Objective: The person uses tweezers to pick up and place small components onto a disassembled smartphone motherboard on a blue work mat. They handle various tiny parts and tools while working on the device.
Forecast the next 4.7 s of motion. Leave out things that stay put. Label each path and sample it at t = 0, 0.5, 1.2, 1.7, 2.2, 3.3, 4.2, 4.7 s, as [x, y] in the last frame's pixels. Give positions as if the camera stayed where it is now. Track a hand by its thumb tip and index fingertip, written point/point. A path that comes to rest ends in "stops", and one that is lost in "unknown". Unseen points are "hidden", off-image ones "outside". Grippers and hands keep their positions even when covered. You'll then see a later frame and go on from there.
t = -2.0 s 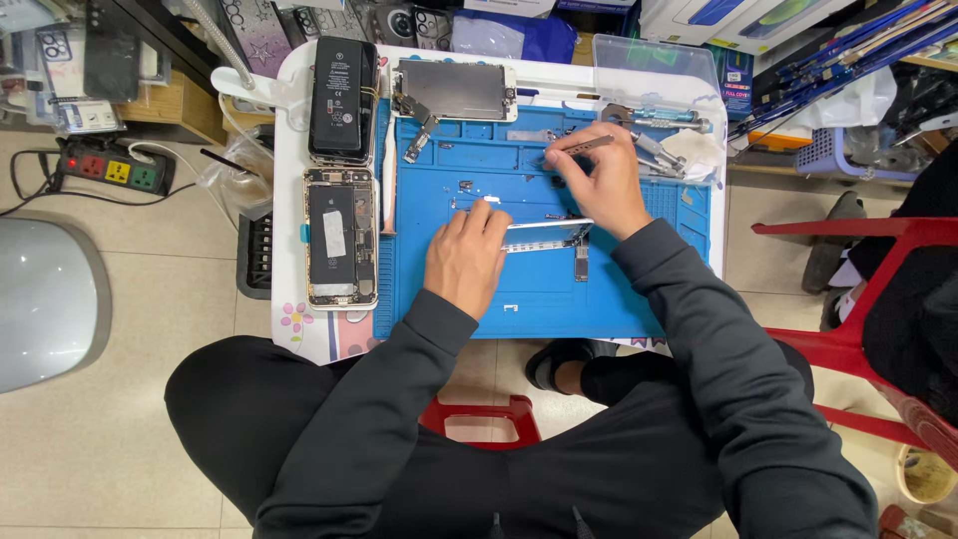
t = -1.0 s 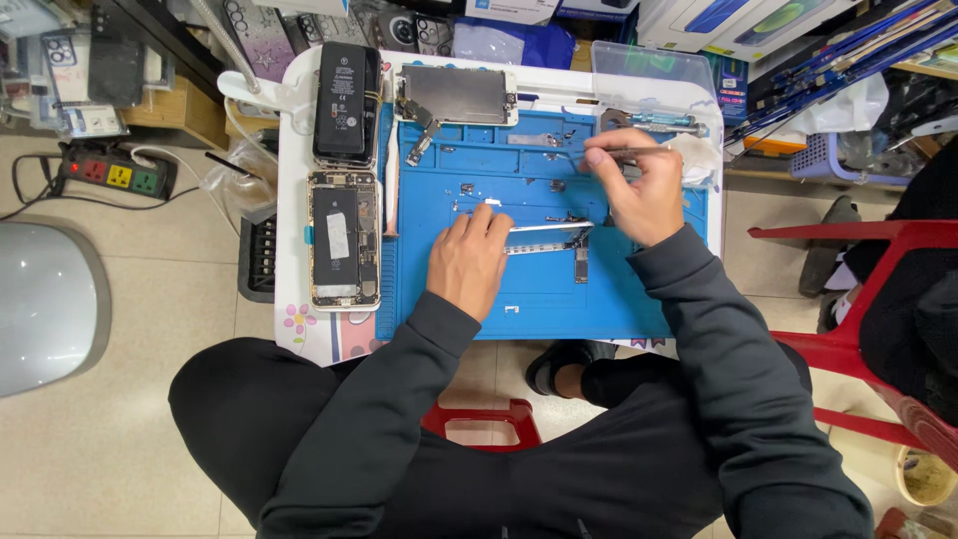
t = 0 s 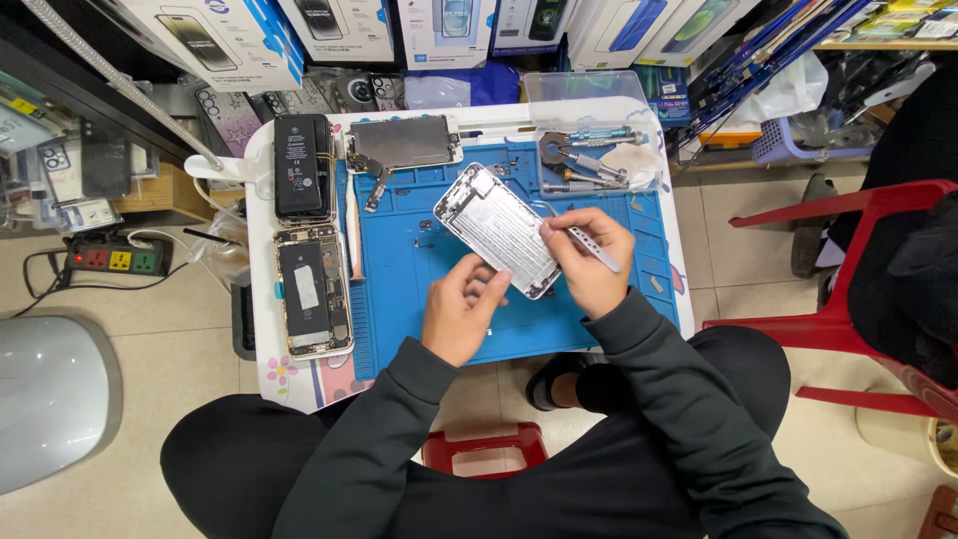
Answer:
silver phone rear housing: [498, 231] [445, 226] [475, 264] [478, 265] [472, 272] [461, 271] [442, 276] [441, 278]
metal tweezers: [587, 243] [580, 217] [615, 216] [630, 208] [614, 234] stops
gray precision screwdriver: [593, 165] [593, 165] [593, 165] [593, 165] [593, 165] [515, 229] [452, 271] [448, 272]
left hand: [506, 279]/[499, 258] [409, 233]/[424, 221] [449, 266]/[464, 257] [453, 267]/[470, 258] [427, 291]/[441, 271] [422, 286]/[431, 259] [416, 281]/[430, 253] [416, 277]/[431, 252]
right hand: [549, 223]/[553, 221] [552, 255]/[566, 184] [617, 226]/[627, 228] [629, 212]/[640, 215] [624, 210]/[639, 211] [517, 211]/[518, 215] [437, 277]/[439, 278] [435, 280]/[437, 279]

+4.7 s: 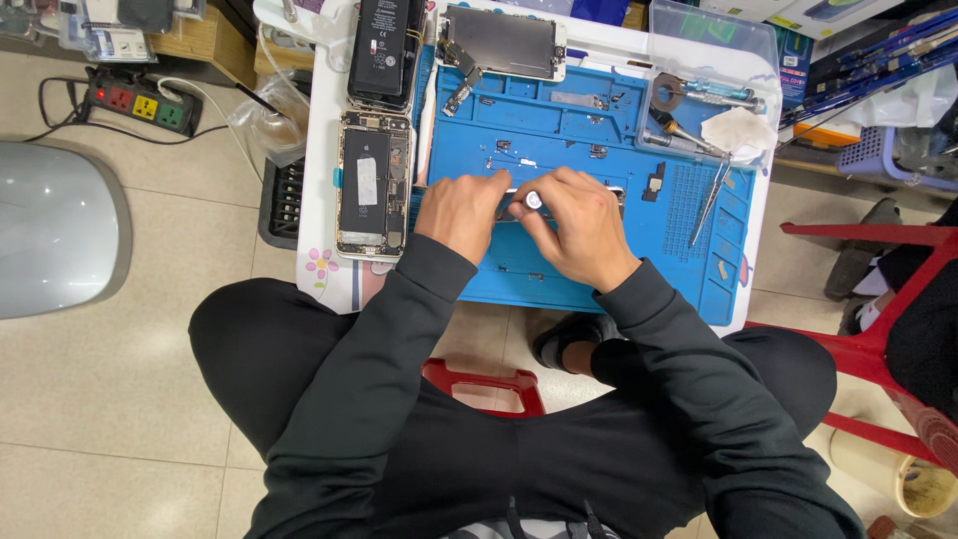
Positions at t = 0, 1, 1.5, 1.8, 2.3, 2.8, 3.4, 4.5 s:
silver phone rear housing: [509, 207] [513, 214] [535, 215] stops
gray precision screwdriver: [531, 201] [520, 203] [514, 197] [511, 194] [508, 194] [507, 197] [505, 203] [505, 205]
left hand: [482, 198]/[505, 175] [484, 201]/[503, 185] [484, 201]/[504, 189] [485, 198]/[502, 193] [488, 194]/[498, 200] [483, 197]/[499, 194] [484, 199]/[491, 208] [480, 202]/[487, 216]

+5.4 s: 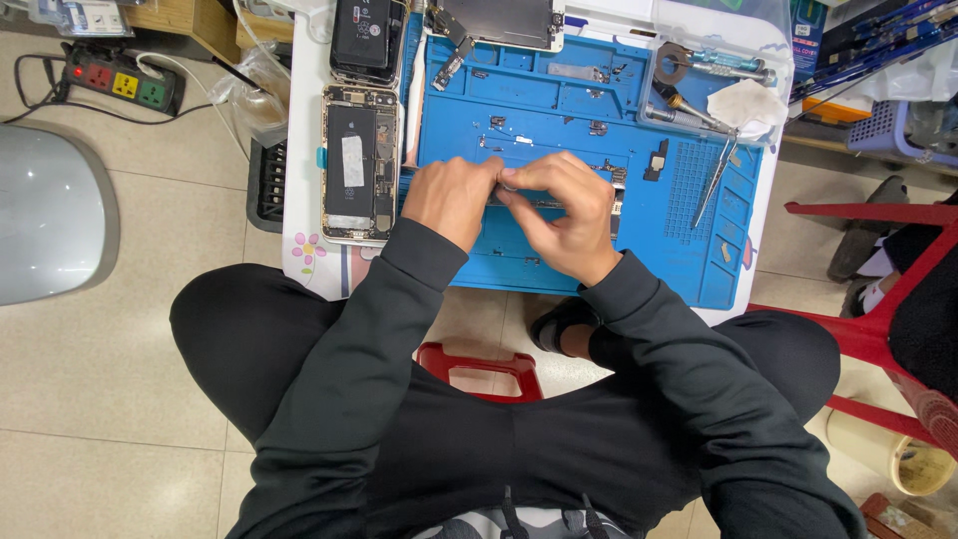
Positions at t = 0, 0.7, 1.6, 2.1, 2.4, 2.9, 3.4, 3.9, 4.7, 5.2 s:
silver phone rear housing: [539, 201] [539, 203] [533, 201] [533, 200] [530, 198] [530, 199] [526, 196] [538, 190] [540, 165] [540, 178]
gray precision screwdriver: [498, 183] [498, 183] [496, 191] [496, 191] [498, 189] [497, 182] [510, 181] [732, 139] [752, 58] [721, 77]
left hand: [475, 186]/[485, 183] [472, 182]/[484, 186] [495, 194]/[495, 179] [506, 199]/[494, 190] [485, 201]/[509, 171] [471, 192]/[502, 163] [473, 193]/[503, 159] [485, 185]/[487, 176] [485, 175]/[494, 158] [489, 184]/[494, 171]
right hand: [504, 187]/[499, 180] [503, 189]/[497, 179] [499, 192]/[495, 182] [501, 192]/[494, 179] [505, 191]/[496, 181] [505, 186]/[498, 175] [514, 183]/[511, 175] [765, 98]/[799, 98] [801, 9]/[792, 21] [788, 59]/[764, 60]

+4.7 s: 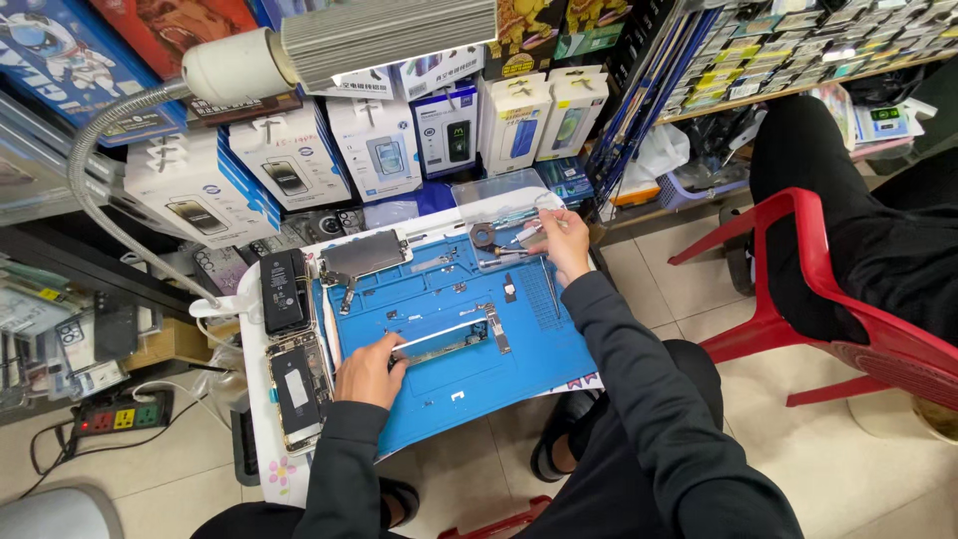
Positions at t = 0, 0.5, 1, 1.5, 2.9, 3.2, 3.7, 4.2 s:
silver phone rear housing: [436, 343] [444, 351] [460, 352] stops
metal tweezers: [549, 287] [549, 287] [549, 287] [549, 287] [556, 293] [554, 280] [532, 300] [548, 290]
gray precision screwdriver: [536, 237] [533, 250] [547, 255] [546, 254] [544, 263] stops
left hand: [401, 363]/[404, 351] [410, 369]/[411, 359] [426, 366]/[426, 362] [426, 363]/[424, 359] [426, 370]/[426, 362] [423, 376]/[424, 357] stops
right hand: [540, 209]/[546, 213] [557, 229]/[553, 232] [562, 232]/[555, 241] [548, 231]/[558, 250] [554, 304]/[563, 297] [549, 294]/[562, 263] [532, 304]/[538, 286] [539, 297]/[541, 292]

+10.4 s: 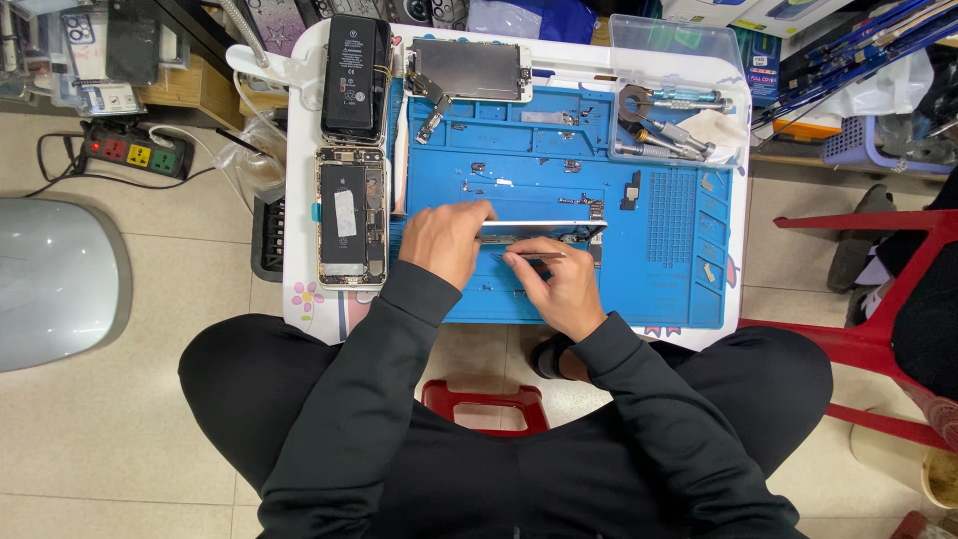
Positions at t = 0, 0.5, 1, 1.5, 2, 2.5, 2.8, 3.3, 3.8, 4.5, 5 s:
metal tweezers: [534, 256] [534, 256] [532, 257] [646, 221] [606, 123] [598, 121] [602, 120] [596, 127] stops
right hand: [512, 253]/[508, 250] [511, 253]/[506, 251] [511, 253]/[505, 252] [592, 209]/[586, 211] [579, 120]/[574, 131] [570, 122]/[568, 127] [573, 121]/[569, 124] [566, 129]/[565, 131] stops

